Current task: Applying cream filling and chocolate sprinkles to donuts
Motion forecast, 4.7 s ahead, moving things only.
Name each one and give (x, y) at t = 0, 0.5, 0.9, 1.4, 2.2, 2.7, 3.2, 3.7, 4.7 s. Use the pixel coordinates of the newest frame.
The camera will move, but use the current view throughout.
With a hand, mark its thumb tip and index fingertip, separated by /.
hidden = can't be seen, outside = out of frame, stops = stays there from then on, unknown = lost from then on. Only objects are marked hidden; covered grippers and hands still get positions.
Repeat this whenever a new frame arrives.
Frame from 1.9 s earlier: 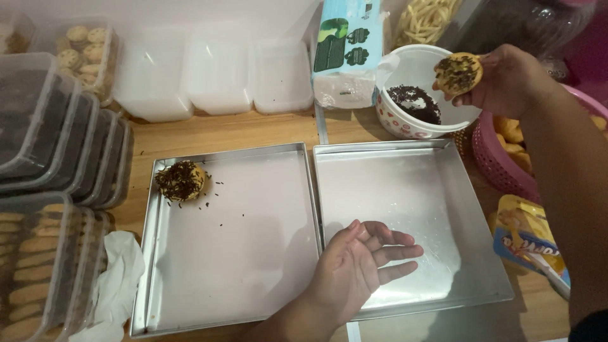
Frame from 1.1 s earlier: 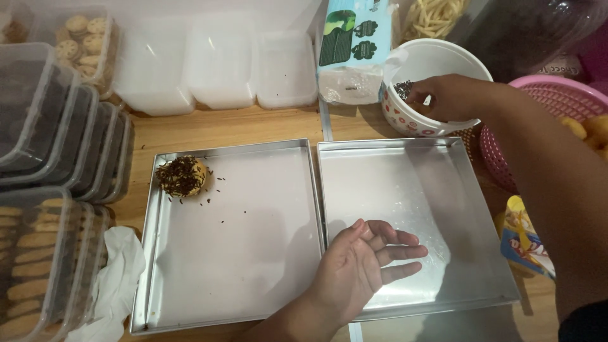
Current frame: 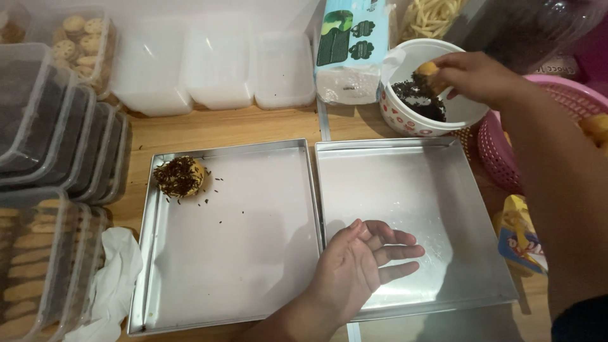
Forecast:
small donut with chocolate sprinkles: (427, 79) (410, 94) (425, 80) (478, 62) (352, 147) (260, 180) (227, 178) (231, 172) (229, 171)
left hand: (360, 223)/(385, 238) (360, 221)/(385, 238) (360, 221)/(385, 238) (359, 224)/(387, 237) (286, 255)/(324, 263) outside/(169, 323) (163, 338)/(193, 318) (160, 334)/(191, 319) outside/(203, 327)
right hand: (436, 79)/(423, 74) (416, 104)/(397, 91) (432, 81)/(423, 73) (498, 53)/(462, 59) (376, 154)/(341, 128) (270, 197)/(260, 165) (232, 195)/(231, 167) (235, 194)/(240, 164) unknown

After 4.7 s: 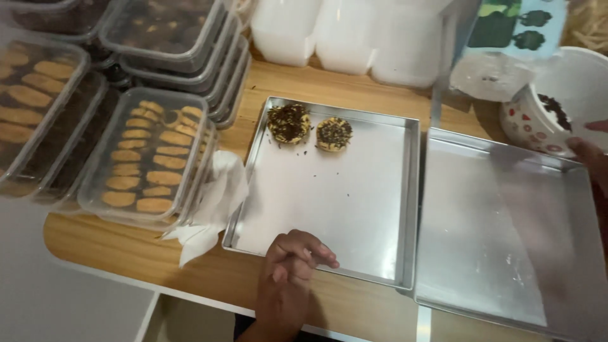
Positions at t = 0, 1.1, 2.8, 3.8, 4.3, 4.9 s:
left hand: (279, 267)/(308, 262) (300, 292)/(321, 278) (316, 265)/(315, 248) (309, 265)/(308, 250) stops

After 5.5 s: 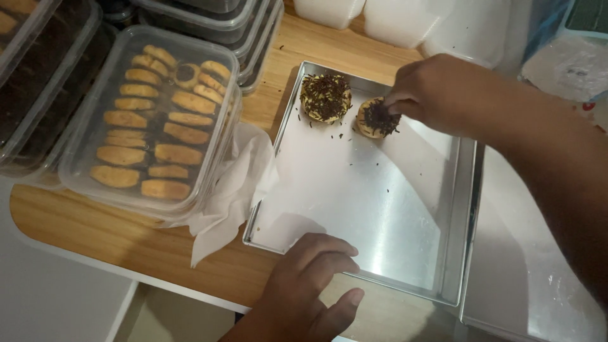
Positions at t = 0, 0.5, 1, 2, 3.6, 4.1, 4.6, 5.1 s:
white plastic sprinkle bowl with red pattern: (593, 112) (593, 112) (593, 112) (593, 112) (593, 112) (593, 112) (593, 112) (603, 104)
left hand: (359, 291)/(354, 270) (359, 291)/(353, 270) (359, 291)/(353, 270) (370, 279)/(365, 261) unknown
right hand: (391, 113)/(389, 114) (396, 118)/(387, 116) (384, 146)/(361, 60) outside outside/(591, 95) outside outside outside

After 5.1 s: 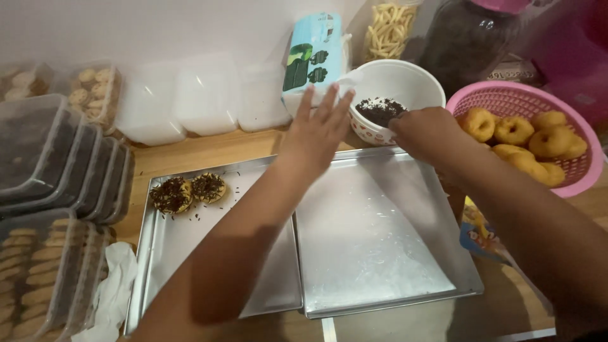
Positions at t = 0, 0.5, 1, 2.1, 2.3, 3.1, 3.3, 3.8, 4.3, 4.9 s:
white plastic sprinkle bowl with red pattern: (395, 101) (413, 73) (393, 192) (425, 310) (423, 308) (414, 297) (418, 298) (422, 300) (414, 298) (417, 298)
left hand: (334, 139)/(346, 122) (335, 127)/(338, 103) (306, 219)/(305, 227) (331, 281)/(308, 304) (333, 282)/(308, 303) (318, 277)/(297, 300) stops
right hand: (399, 135)/(398, 131) (421, 127)/(428, 125) (442, 276)/(413, 255) (374, 308)/(350, 282) outside (392, 320)/(376, 314) (387, 301)/(362, 278) (382, 323)/(366, 319) (387, 319)/(363, 298) (402, 293)/(385, 291)

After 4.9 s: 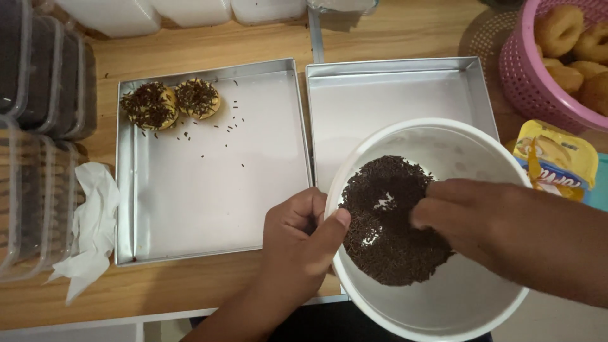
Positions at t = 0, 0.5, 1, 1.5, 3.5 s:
white plastic sprinkle bowl with red pattern: (429, 230) (425, 221) (432, 222) (430, 219) outside
left hand: (344, 211)/(317, 237) (338, 212)/(310, 238) (343, 212)/(314, 238) (335, 205)/(309, 231) (334, 265)/(306, 236)
right hand: (444, 233)/(423, 229) (433, 264)/(385, 237) (442, 242)/(410, 213) (458, 268)/(415, 236) outside

